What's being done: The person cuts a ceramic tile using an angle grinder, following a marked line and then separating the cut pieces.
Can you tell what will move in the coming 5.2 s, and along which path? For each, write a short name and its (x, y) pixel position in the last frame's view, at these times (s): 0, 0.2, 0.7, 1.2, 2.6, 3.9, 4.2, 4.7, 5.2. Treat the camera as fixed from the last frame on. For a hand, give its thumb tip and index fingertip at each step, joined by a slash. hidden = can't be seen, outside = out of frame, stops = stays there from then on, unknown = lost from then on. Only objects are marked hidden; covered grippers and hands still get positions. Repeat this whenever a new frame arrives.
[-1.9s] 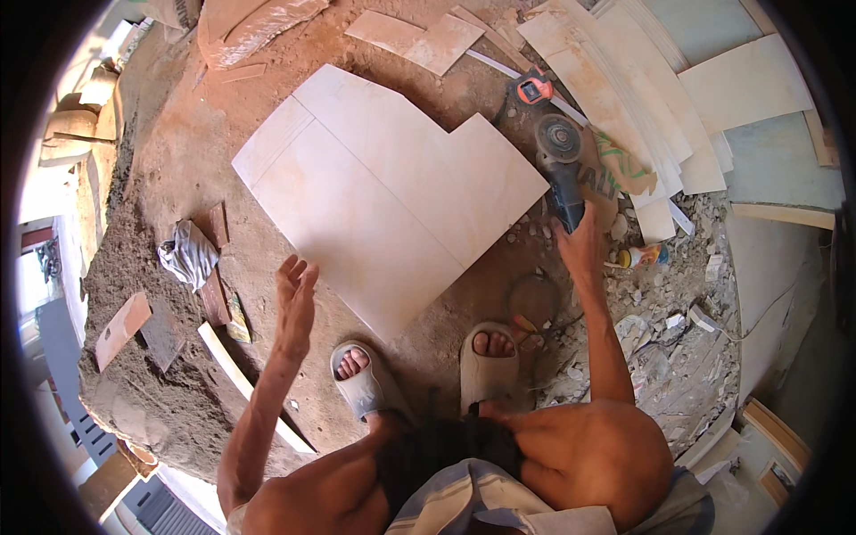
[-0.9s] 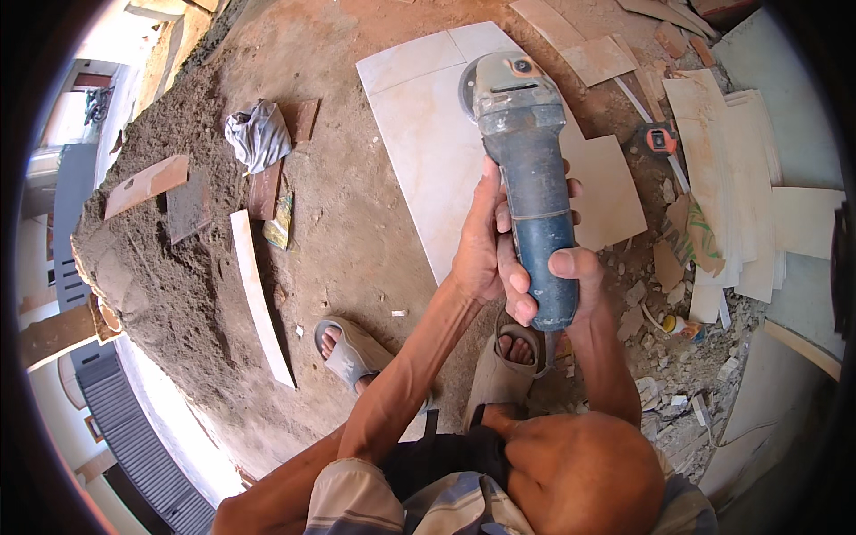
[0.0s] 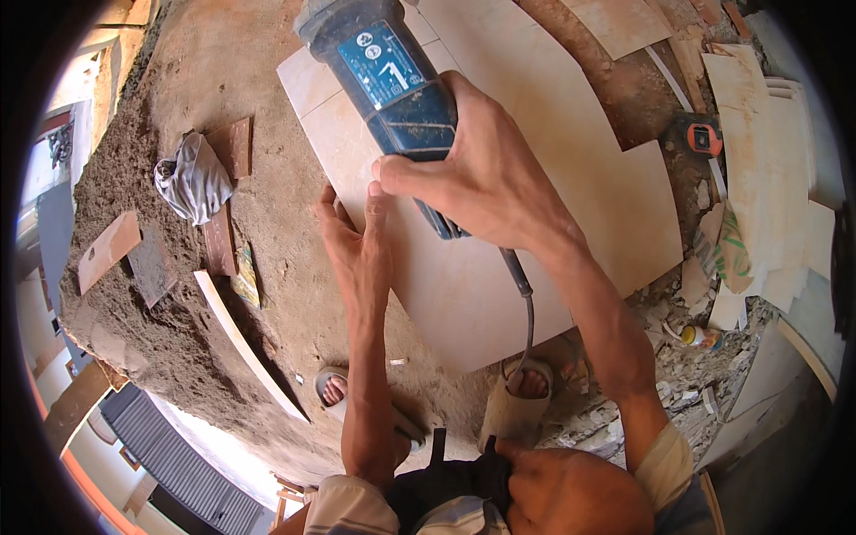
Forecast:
blue angle grinder: (391, 87) (397, 62) (391, 51) (395, 43) (391, 37) (399, 46) (398, 45) (406, 58) (412, 65)
right hand: (388, 174)/(425, 124) (396, 134)/(431, 95) (387, 116)/(429, 92) (387, 106)/(428, 92) (385, 95)/(426, 105) (394, 108)/(436, 124) (397, 107)/(438, 126) (405, 121)/(445, 140) (412, 129)/(452, 150)

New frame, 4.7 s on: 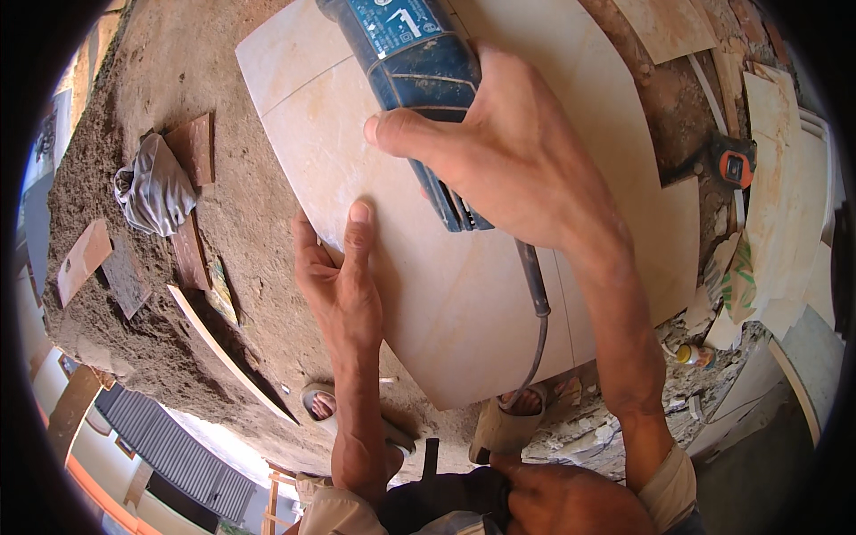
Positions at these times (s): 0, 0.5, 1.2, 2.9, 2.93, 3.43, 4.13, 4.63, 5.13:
blue angle grinder: (408, 45) (415, 57) (418, 60) (447, 127) (447, 128) (454, 146) (467, 175) (473, 191) (481, 211)
right hand: (401, 138)/(457, 164) (412, 150)/(466, 180) (411, 153)/(468, 182) (429, 223)/(470, 186) (429, 224)/(470, 187) (436, 245)/(473, 203) (445, 274)/(479, 233) (454, 290)/(486, 246) (464, 307)/(496, 258)

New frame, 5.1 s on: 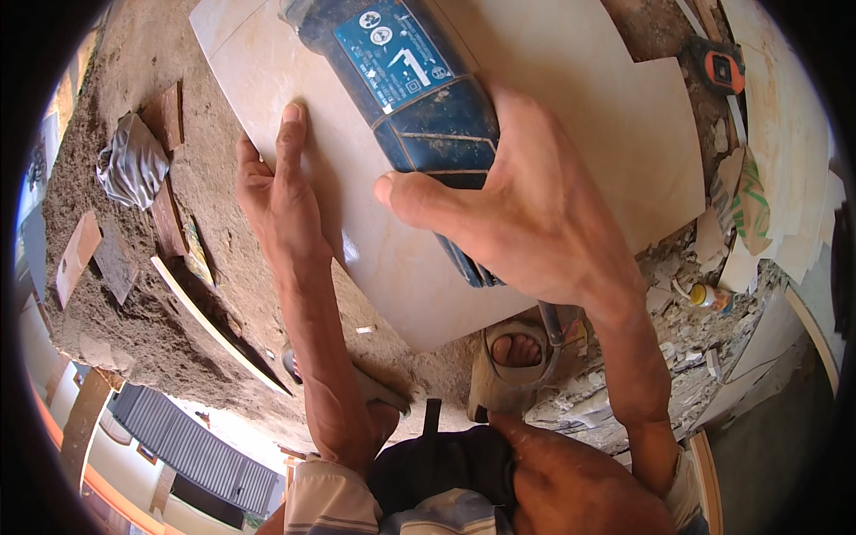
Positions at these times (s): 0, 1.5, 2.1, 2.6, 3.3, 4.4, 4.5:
blue angle grinder: (408, 87) (448, 149) (461, 171) (473, 190) (486, 211) (503, 247) (504, 250)
left hand: (296, 107)/(280, 114) (298, 105)/(282, 98) (295, 103)/(287, 99) (296, 103)/(279, 105) (294, 99)/(285, 94) stops
right hand: (399, 192)/(442, 146) (433, 261)/(474, 198) (443, 282)/(483, 214) (451, 298)/(484, 231) (466, 317)/(498, 246) (482, 344)/(513, 278) unknown

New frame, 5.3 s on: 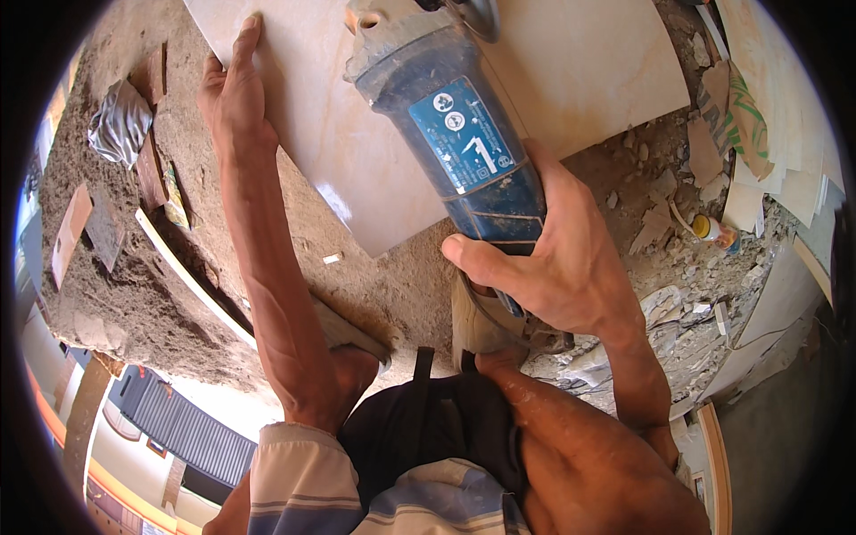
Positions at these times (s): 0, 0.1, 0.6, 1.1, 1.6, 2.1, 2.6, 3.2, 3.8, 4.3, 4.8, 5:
blue angle grinder: (463, 139) (466, 143) (476, 159) (486, 174) (493, 188) (501, 204) (511, 215) (517, 229) (523, 238) (528, 247) (533, 254) (533, 258)
right hand: (449, 242)/(485, 182) (452, 245)/(487, 183) (463, 262)/(494, 191) (474, 274)/(498, 204) (482, 285)/(512, 219) (489, 300)/(519, 238) (499, 309)/(522, 247) (505, 322)/(528, 252) (511, 327)/(533, 264) (515, 333)/(537, 272) (519, 343)/(539, 278) (522, 347)/(540, 278)

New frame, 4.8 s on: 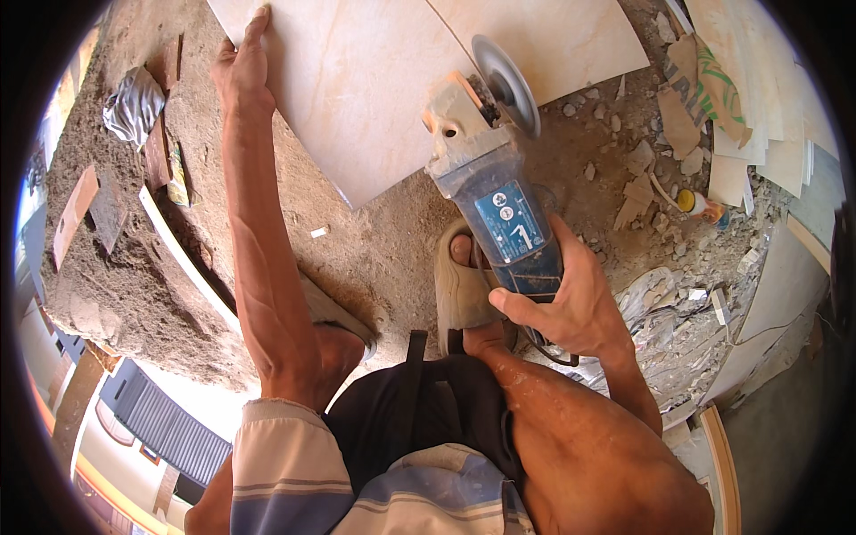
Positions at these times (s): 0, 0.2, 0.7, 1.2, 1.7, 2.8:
blue angle grinder: (506, 207) (506, 212) (513, 225) (514, 182) outside outside
left hand: (264, 14)/(251, 22) (264, 13)/(254, 21) (271, 10)/(260, 21) (282, 12)/(270, 23) (274, 15)/(266, 22) (268, 24)/(269, 36)
right hand: (495, 295)/(515, 235) (498, 301)/(517, 237) (508, 313)/(532, 247) (507, 301)/(529, 215) outside outside

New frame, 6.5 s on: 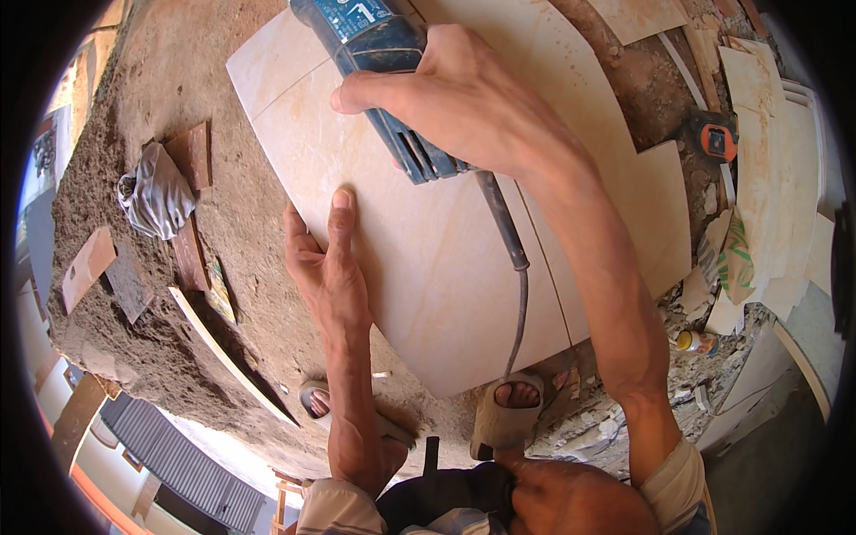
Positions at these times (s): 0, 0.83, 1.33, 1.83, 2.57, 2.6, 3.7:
blue angle grinder: (369, 35) (375, 48) (379, 51) (383, 56) (387, 64) (386, 65) (403, 84)
right hand: (365, 109)/(421, 129) (377, 121)/(435, 144) (383, 122)/(440, 149) (384, 128)/(444, 157) (391, 137)/(444, 162) (391, 137)/(444, 163) (406, 159)/(460, 186)

